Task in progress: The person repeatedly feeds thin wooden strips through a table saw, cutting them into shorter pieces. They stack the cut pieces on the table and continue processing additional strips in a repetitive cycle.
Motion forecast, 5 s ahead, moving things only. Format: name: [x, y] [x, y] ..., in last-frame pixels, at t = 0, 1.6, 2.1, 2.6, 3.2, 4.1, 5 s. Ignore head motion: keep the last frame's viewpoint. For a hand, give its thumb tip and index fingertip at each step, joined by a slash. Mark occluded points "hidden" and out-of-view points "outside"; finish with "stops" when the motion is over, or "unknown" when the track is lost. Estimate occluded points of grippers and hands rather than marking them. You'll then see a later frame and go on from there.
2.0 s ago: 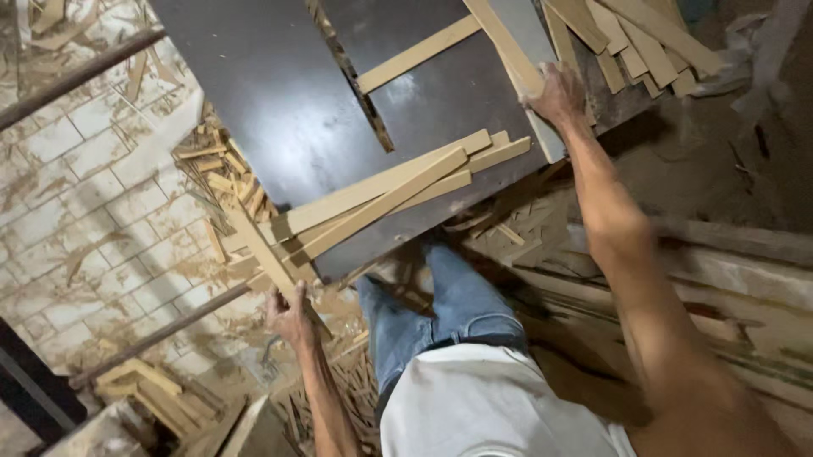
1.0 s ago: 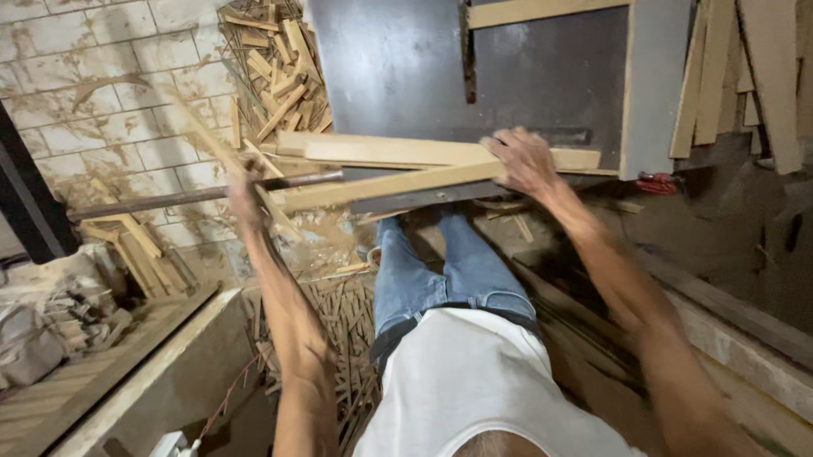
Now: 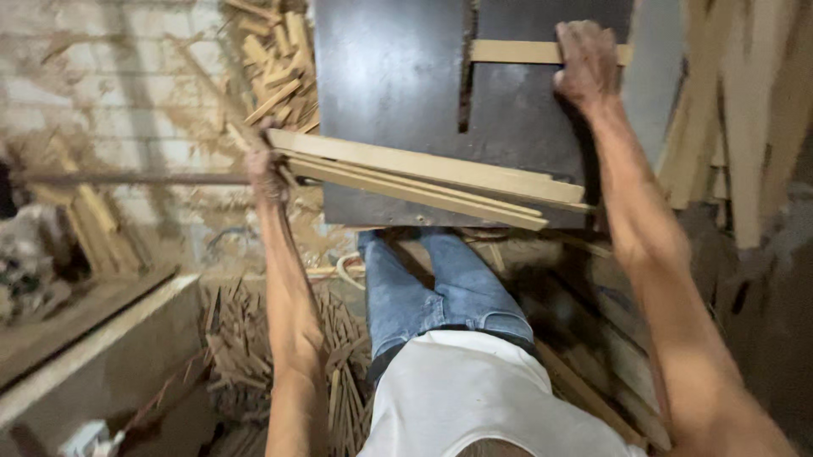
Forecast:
medium-length wooden strip: [236, 117] [497, 70] hidden hidden hidden [492, 86] [520, 105]
short wooden strip: [549, 53] [496, 112] stops
long wooden strip: [413, 164] [465, 158] stops
long wooden strip: [419, 185] [453, 183] stops
long wooden strip: [417, 197] [447, 198] stops
left hand: [271, 144]/[269, 110] [313, 274]/[310, 265] [171, 370]/[164, 374] [116, 387]/[114, 395] [148, 319]/[147, 316] [365, 127]/[346, 93] [449, 117]/[446, 83]
right hand: [566, 58]/[563, 31] [500, 81]/[498, 64] [381, 103]/[383, 85] [382, 159]/[381, 146] [353, 156]/[353, 143] [571, 122]/[582, 91] [540, 117]/[540, 87]

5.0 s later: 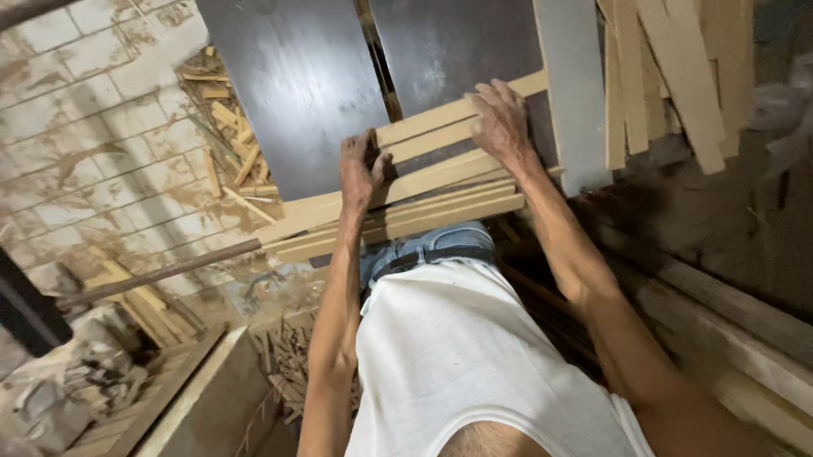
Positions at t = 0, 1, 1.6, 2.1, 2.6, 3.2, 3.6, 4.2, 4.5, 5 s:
medium-length wooden strip: [455, 112] [457, 107] [463, 104] [460, 91] [483, 106] hidden hidden hidden hidden hidden
short wooden strip: [445, 137] [445, 137] [445, 137] [445, 137] [445, 137] [452, 138] [476, 122] [477, 122] [479, 118] [474, 116]
small wooden offcut: hidden hidden hidden hidden [331, 132] [305, 154] stops
left hand: [388, 149]/[373, 121] [389, 137]/[380, 114] [392, 130]/[382, 107] [387, 117]/[376, 93] [343, 138]/[329, 120] [334, 162]/[318, 139] [410, 151]/[402, 125] [410, 151]/[405, 127] [447, 157]/[446, 139] [461, 122]/[451, 101]
right hand: [478, 116]/[468, 88] [447, 123]/[455, 90] [443, 121]/[457, 93] [443, 108]/[454, 78] [478, 104]/[475, 101] [456, 132]/[444, 122] [479, 110]/[467, 105] [464, 141]/[462, 113] [469, 135]/[467, 111] [471, 124]/[467, 101]

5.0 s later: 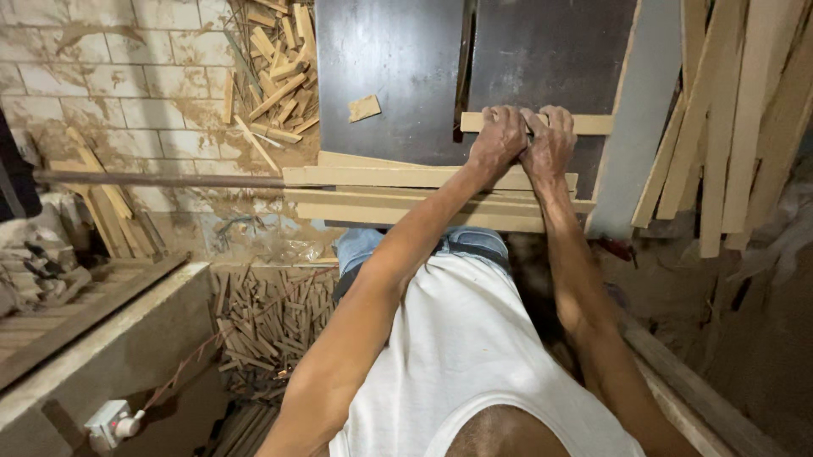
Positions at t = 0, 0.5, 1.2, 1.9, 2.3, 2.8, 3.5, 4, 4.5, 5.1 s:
short wooden strip: [536, 123] [541, 102] [543, 99] [402, 176] [336, 212] [201, 263] [168, 212] [168, 212] [168, 212] hidden
long wooden strip: [432, 176] [432, 176] [432, 176] [432, 176] [432, 176] [432, 176] [422, 170] [424, 167] [445, 140] [471, 127]
left hand: [515, 126]/[513, 103] [518, 101]/[518, 80] [522, 98]/[520, 75] [362, 184]/[350, 166] [321, 257]/[305, 244] [210, 279]/[209, 276] [327, 177]/[326, 147] [343, 148]/[334, 119] [336, 129]/[322, 94] [352, 132]/[353, 109]
right hand: [521, 132]/[526, 109] [525, 106]/[527, 87] [525, 97]/[534, 78] [397, 115]/[381, 87] [364, 186]/[338, 162] [377, 242]/[374, 216] [531, 173]/[527, 151] [533, 169]/[531, 152] [558, 155]/[552, 139] [519, 140]/[520, 114]

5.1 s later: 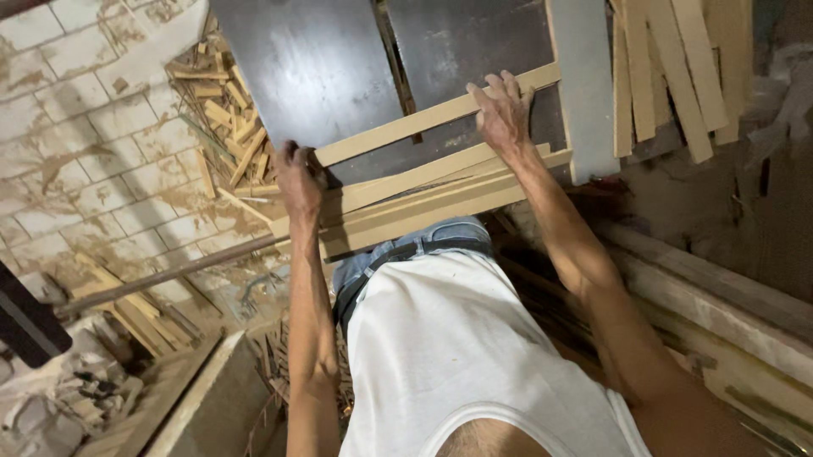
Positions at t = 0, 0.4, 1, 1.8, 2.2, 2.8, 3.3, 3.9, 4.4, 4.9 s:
long wooden strip: [426, 118] [424, 119] [410, 113] [406, 65] [405, 49] [467, 84] [457, 61] [382, 177] [209, 413] [205, 408]
short cut wooden piece: hidden hidden hidden hidden hidden [328, 123] [284, 251] [315, 337] hidden hidden
left hand: [317, 165]/[310, 144] [321, 149]/[323, 132] [366, 132]/[363, 109] [356, 116]/[355, 88] [352, 109]/[353, 79] [343, 119]/[337, 99] [305, 256]/[271, 260] [307, 333]/[302, 351] [362, 246]/[329, 235] [288, 300]/[289, 307]
right hand: [480, 110]/[471, 85] [469, 106]/[470, 77] [462, 108]/[462, 80] [459, 92]/[459, 65] [460, 84]/[460, 58] [473, 111]/[472, 87] [518, 43]/[514, 9] [426, 90]/[425, 84] [304, 260]/[294, 254] [334, 224]/[322, 209]

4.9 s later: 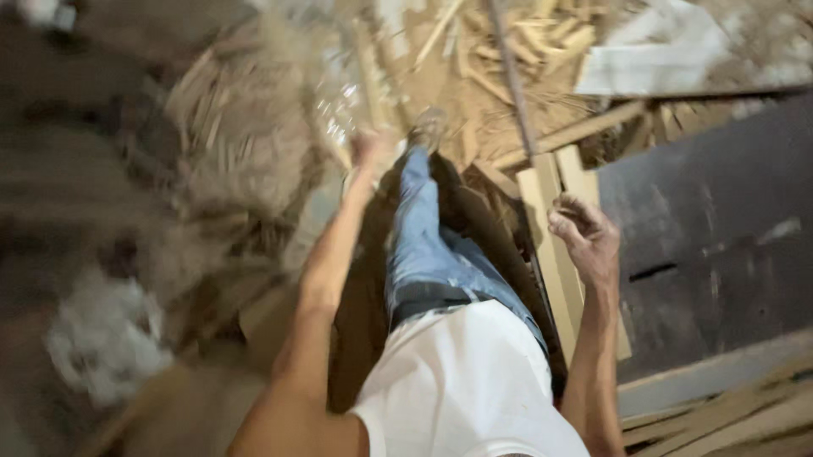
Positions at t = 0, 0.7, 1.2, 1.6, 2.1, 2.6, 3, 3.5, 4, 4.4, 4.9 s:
long wooden strip: [591, 241] [587, 269] [586, 277] [607, 270] [610, 271] [627, 304] [630, 300] [646, 295] [678, 295] [690, 293] [702, 333]
left hand: [396, 126]/[382, 124] [552, 169]/[577, 140] [560, 171]/[582, 174] [555, 155]/[584, 151] [568, 169]/[591, 167] [576, 198]/[596, 197] [583, 234]/[616, 234] [606, 235]/[630, 231] [632, 230]/[658, 228] [641, 222]/[668, 223] [666, 219]/[691, 217]
right hand: [555, 218]/[560, 200] [580, 342]/[614, 337] [563, 355]/[596, 339] [590, 355]/[615, 337] [602, 328]/[617, 322] [614, 332]/[625, 322] [594, 310]/[620, 310] [604, 302]/[628, 302] [624, 297]/[650, 298] [631, 297]/[656, 297] [647, 296]/[666, 297]

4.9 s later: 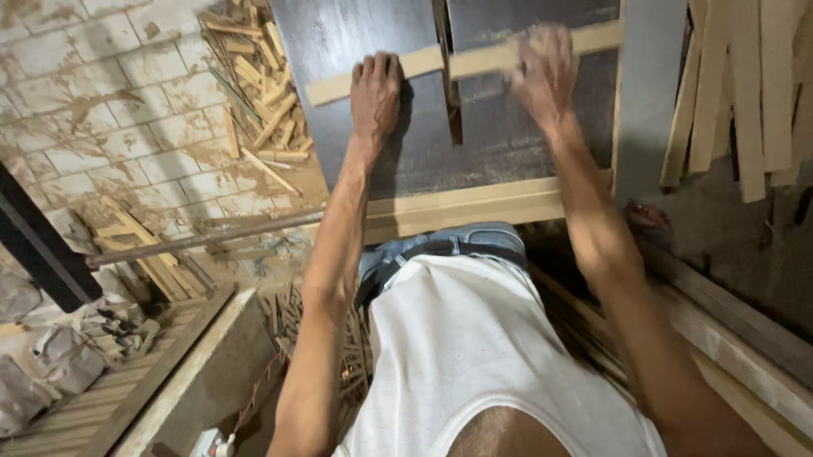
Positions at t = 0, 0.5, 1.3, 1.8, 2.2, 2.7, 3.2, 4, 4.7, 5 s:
long wooden strip: [536, 51] [514, 153] stops
short cut wooden piece: [375, 76] [362, 112] [364, 103] [364, 103] [364, 103] [364, 103] [364, 103] [364, 103] [358, 77] [356, 63]
long wooden strip: [464, 199] [464, 199] [453, 192] [469, 184] [457, 142] [473, 111] [478, 111] [475, 103] [476, 79] [477, 66]
left hand: [392, 75]/[393, 47] [378, 115]/[378, 91] [346, 218]/[335, 185] [361, 197]/[367, 178] [348, 177]/[350, 158] [360, 144]/[372, 116] [373, 139]/[375, 109] [395, 124]/[398, 93] [393, 102]/[393, 71] [393, 88]/[391, 56]
right hand: [507, 66]/[512, 44] [490, 164]/[494, 136] [582, 172]/[576, 153] [578, 174]/[571, 157] [576, 106]/[569, 101] [552, 95]/[539, 78] [530, 109]/[532, 81] [512, 101]/[516, 76] [514, 81]/[514, 56] [510, 66]/[510, 39]

